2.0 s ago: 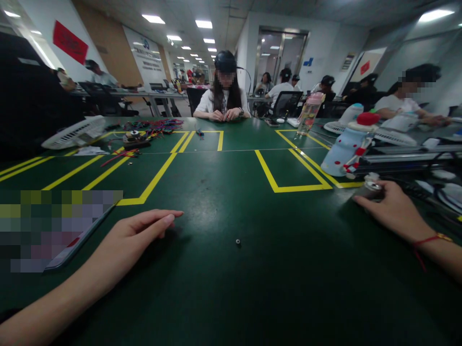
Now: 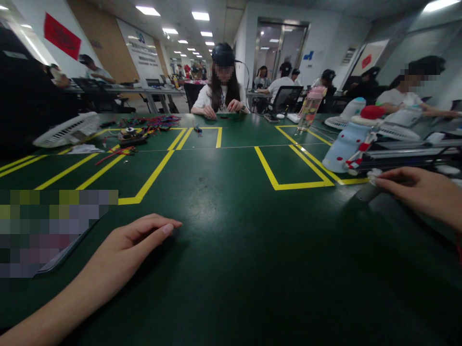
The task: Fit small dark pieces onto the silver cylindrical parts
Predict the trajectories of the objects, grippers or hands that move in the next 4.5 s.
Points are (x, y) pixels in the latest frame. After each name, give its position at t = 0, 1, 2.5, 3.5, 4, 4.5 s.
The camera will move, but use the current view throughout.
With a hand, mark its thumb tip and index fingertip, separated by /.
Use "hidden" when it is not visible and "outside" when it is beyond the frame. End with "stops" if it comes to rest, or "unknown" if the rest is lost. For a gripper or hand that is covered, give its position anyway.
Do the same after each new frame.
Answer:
silver cylindrical motor: (368, 191) (248, 233) (347, 189) stops
small dark ring piece: hidden (248, 233) (242, 242) hidden hidden hidden
left hand: (173, 227)/(178, 228) (178, 223)/(180, 225) (177, 230)/(185, 221) (176, 231)/(185, 226) (176, 231)/(185, 226) (177, 234)/(185, 231)
right hand: (377, 181)/(383, 181) (248, 252)/(246, 235) (338, 192)/(345, 179) (356, 173)/(355, 178) (352, 176)/(349, 180) (353, 181)/(346, 180)

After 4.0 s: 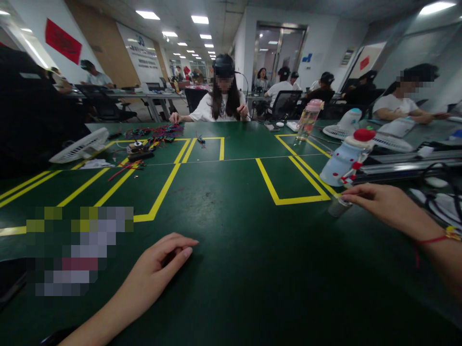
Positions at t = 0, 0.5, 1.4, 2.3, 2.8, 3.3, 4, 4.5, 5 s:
silver cylindrical motor: (339, 207) (339, 207) (340, 204) (253, 254) (257, 252) (316, 210) (359, 208) stops
left hand: (191, 250)/(198, 244) (192, 253)/(198, 249) (192, 254)/(198, 249) (218, 246)/(218, 250) (245, 249)/(248, 249) (220, 244)/(223, 237) (191, 238)/(191, 237) (189, 238)/(189, 238) (188, 241)/(188, 240)
right hand: (345, 196)/(343, 198) (346, 200)/(340, 197) (336, 213)/(340, 192) (255, 276)/(247, 243) (259, 273)/(251, 247) (308, 218)/(314, 202) (244, 274)/(241, 259) (362, 196)/(363, 198) (369, 197)/(373, 198)

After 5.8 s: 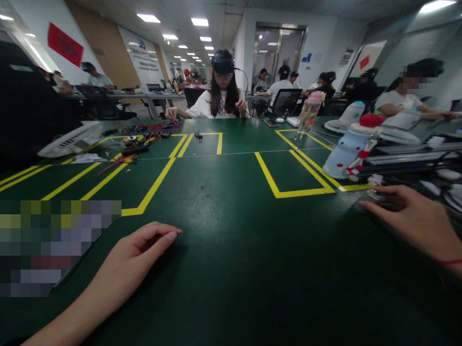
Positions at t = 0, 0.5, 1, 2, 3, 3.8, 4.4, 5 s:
silver cylindrical motor: (370, 200) (253, 247) (254, 246) (366, 201) (366, 201) (366, 201) (301, 212) (253, 245)
left hand: (178, 234)/(179, 234) (176, 233)/(178, 233) (253, 236)/(258, 236) (174, 223)/(177, 222) (177, 227)/(180, 226) (176, 229)/(178, 228) (176, 229)/(178, 228) (254, 240)/(258, 237)
right hand: (366, 202)/(375, 191) (254, 270)/(246, 245) (256, 271)/(253, 232) (338, 204)/(353, 178) (376, 188)/(379, 188) (377, 188)/(383, 189) (309, 223)/(308, 203) (255, 265)/(253, 229)

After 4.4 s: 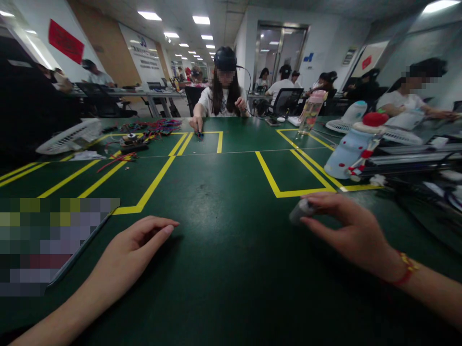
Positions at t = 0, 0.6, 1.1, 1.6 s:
silver cylindrical motor: (302, 211) (253, 245) (282, 222) (379, 199)
left hand: (174, 228)/(176, 227) (254, 240)/(258, 237) (245, 255)/(250, 246) (171, 223)/(174, 221)
right hand: (311, 223)/(310, 203) (255, 266)/(252, 228) (281, 231)/(277, 208) (367, 199)/(384, 182)

